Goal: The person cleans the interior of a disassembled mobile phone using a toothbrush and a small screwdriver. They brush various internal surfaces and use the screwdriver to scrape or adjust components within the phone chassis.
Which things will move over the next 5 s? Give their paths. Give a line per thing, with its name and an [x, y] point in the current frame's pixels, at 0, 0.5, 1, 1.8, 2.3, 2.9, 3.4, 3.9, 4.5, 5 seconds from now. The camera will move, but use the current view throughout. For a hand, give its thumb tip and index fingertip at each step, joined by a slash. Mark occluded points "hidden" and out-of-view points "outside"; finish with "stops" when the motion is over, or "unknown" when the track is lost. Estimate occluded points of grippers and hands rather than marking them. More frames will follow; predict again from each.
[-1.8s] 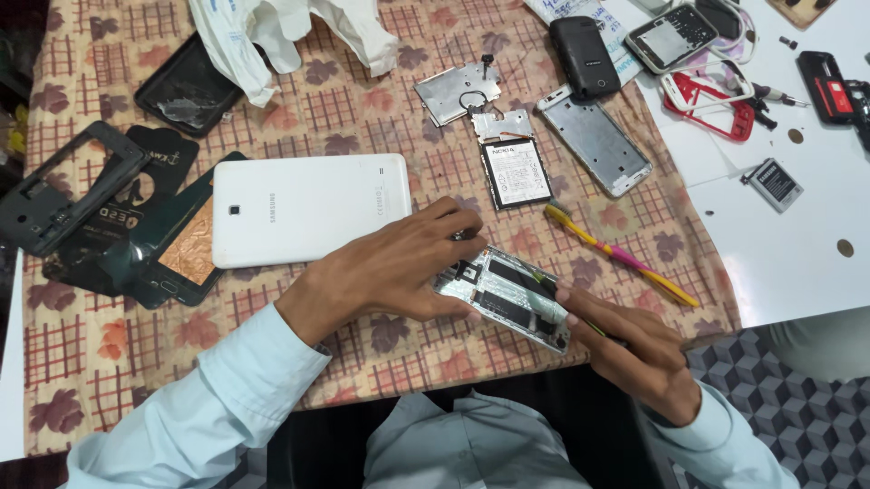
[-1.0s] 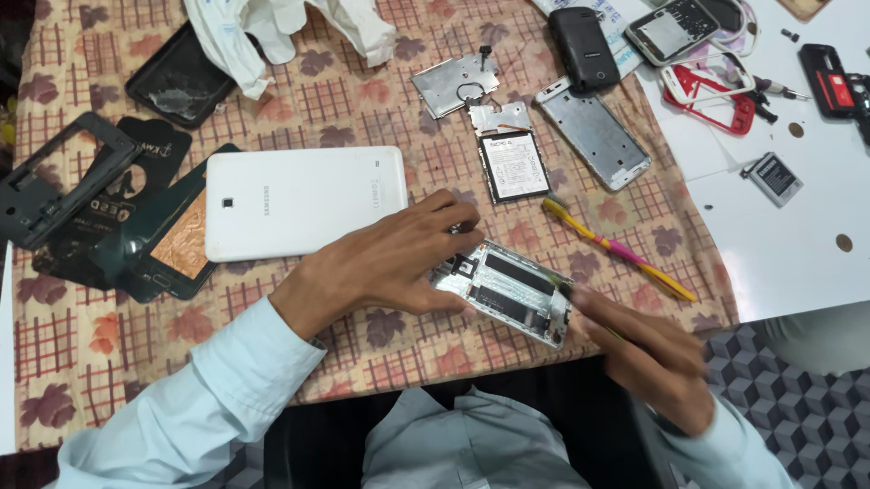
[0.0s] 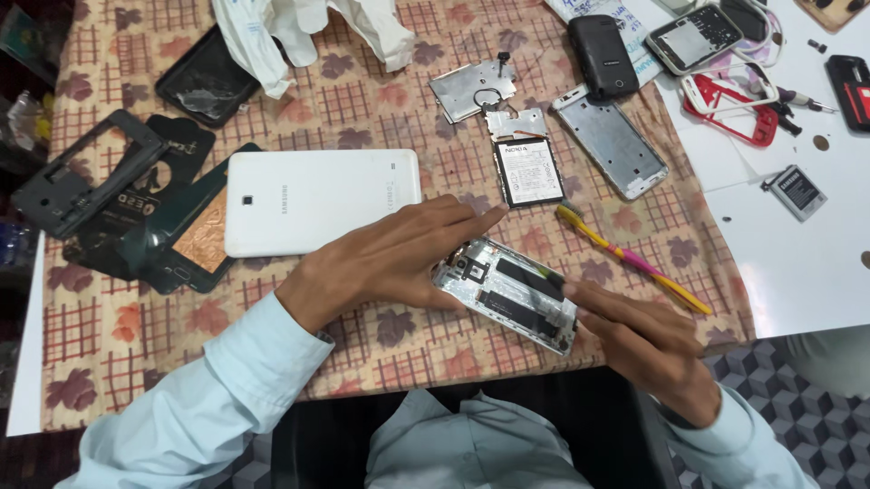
silver open phone chassis: [510, 293] [505, 293] [497, 299] stops
green and black small screwdriver: [576, 292] [552, 284] [562, 298] [517, 265] [515, 280] [530, 288] [531, 287] [537, 289] [542, 293] [543, 293]
left hand: [461, 322]/[491, 210] [449, 321]/[488, 193] [445, 325]/[485, 180] [433, 323]/[490, 167] [432, 324]/[475, 192] [427, 317]/[448, 229] stops
right hand: [593, 320]/[585, 314] [561, 318]/[554, 306] [578, 320]/[570, 318] [541, 292]/[534, 284] [541, 307]/[511, 276] [540, 307]/[526, 283] [541, 308]/[526, 279] [546, 312]/[535, 283] [551, 314]/[539, 287] [552, 315]/[541, 289]

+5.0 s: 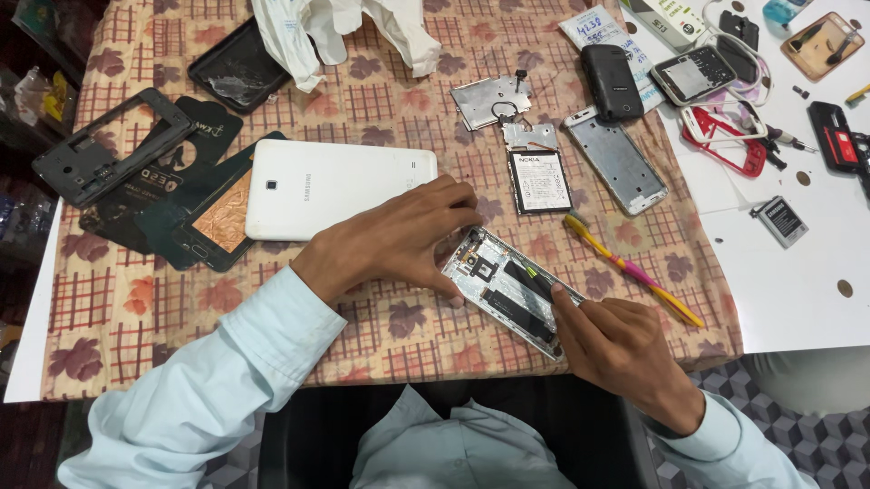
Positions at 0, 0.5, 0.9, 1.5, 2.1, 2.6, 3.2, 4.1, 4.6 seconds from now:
silver open phone chassis: [511, 292] [511, 291] [511, 291] [510, 292] [510, 293] [512, 293] [525, 299] [559, 299] [543, 278]
green and black small screwdriver: [557, 293] [560, 294] [563, 296] [561, 297] [561, 301] [602, 314] [673, 339] [699, 366] [696, 372]
left hand: [449, 309]/[473, 222] [448, 306]/[474, 221] [448, 306]/[473, 223] [449, 303]/[474, 223] [447, 304]/[475, 223] [447, 302]/[474, 223] [471, 314]/[472, 233] [523, 344]/[517, 256] [489, 300]/[526, 260]
right hand: [564, 316]/[556, 289] [567, 315]/[560, 287] [568, 314]/[564, 289] [568, 316]/[563, 289] [568, 319]/[561, 292] [606, 333]/[604, 318] [665, 356]/[689, 342] [689, 365]/[693, 357] [678, 368]/[686, 359]

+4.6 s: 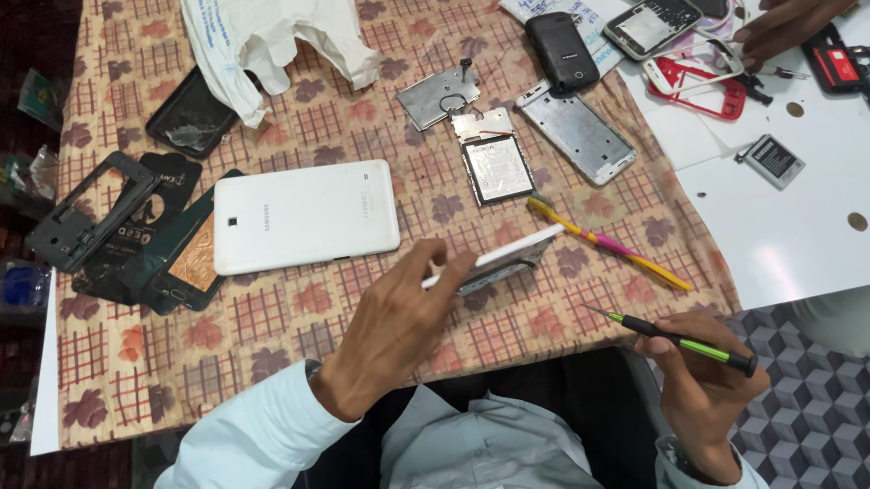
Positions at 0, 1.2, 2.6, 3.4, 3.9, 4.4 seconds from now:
silver open phone chassis: [495, 265] [511, 281] [515, 332] [491, 328] [483, 332] [481, 335]
green and black small screwdriver: [673, 338] [551, 347] [728, 323] [545, 407] stops
left hand: [447, 294]/[471, 251] [451, 316]/[475, 277] [436, 284]/[484, 252] [372, 227]/[448, 221] [371, 222]/[449, 231] [370, 227]/[445, 235]
right hand: [654, 335]/[662, 325] [544, 338]/[540, 319] [759, 348]/[744, 332] [548, 424]/[543, 409] stops

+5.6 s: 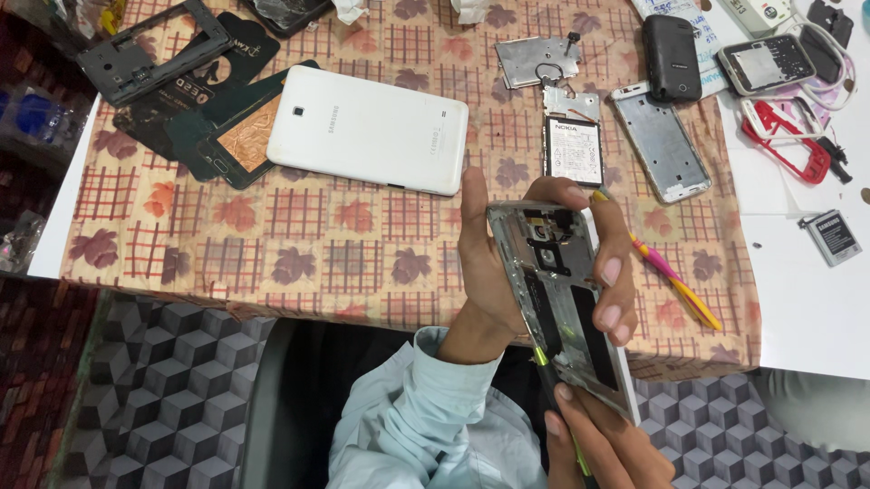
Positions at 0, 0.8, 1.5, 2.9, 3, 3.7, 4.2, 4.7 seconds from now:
silver open phone chassis: [561, 307] [560, 307] [559, 306] [559, 310] [559, 310] [546, 233] [531, 253] [548, 224]
green and black small screwdriver: [556, 395] [555, 394] [555, 394] [558, 400] [557, 397] [687, 279] [592, 267] [614, 233]
left hand: [469, 169]/[575, 192] [468, 169]/[571, 205] [465, 171]/[569, 199] [471, 173]/[576, 213] [471, 174]/[576, 213] [466, 212]/[533, 156] [531, 169]/[570, 153] [560, 318]/[534, 207]
right hand: [555, 410]/[563, 392] [554, 412]/[560, 391] [554, 411]/[561, 390] [559, 411]/[564, 393] [558, 411]/[563, 392] [659, 298]/[670, 264] [547, 288]/[560, 233] [570, 261]/[598, 207]

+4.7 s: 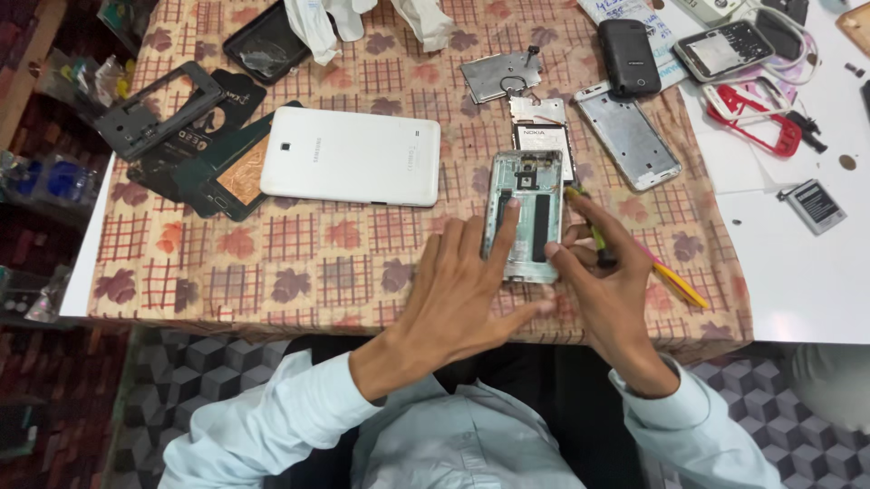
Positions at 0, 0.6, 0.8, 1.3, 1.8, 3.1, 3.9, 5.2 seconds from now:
silver open phone chassis: [525, 217] [514, 217] [506, 231] [477, 271] [475, 283] [484, 287] stops
green and black small screwdriver: [589, 221] [609, 307] [621, 297] [603, 264] [548, 244] stops
left hand: [542, 307]/[508, 202] [475, 290]/[477, 234] [454, 290]/[467, 252] [437, 306]/[444, 279] [435, 298]/[443, 278] stops
right hand: [549, 251]/[572, 197] [580, 321]/[587, 306] [617, 311]/[613, 269] [568, 281]/[554, 250] [523, 253]/[512, 239] [524, 262]/[511, 247] [521, 265]/[508, 251] [524, 265]/[515, 253]

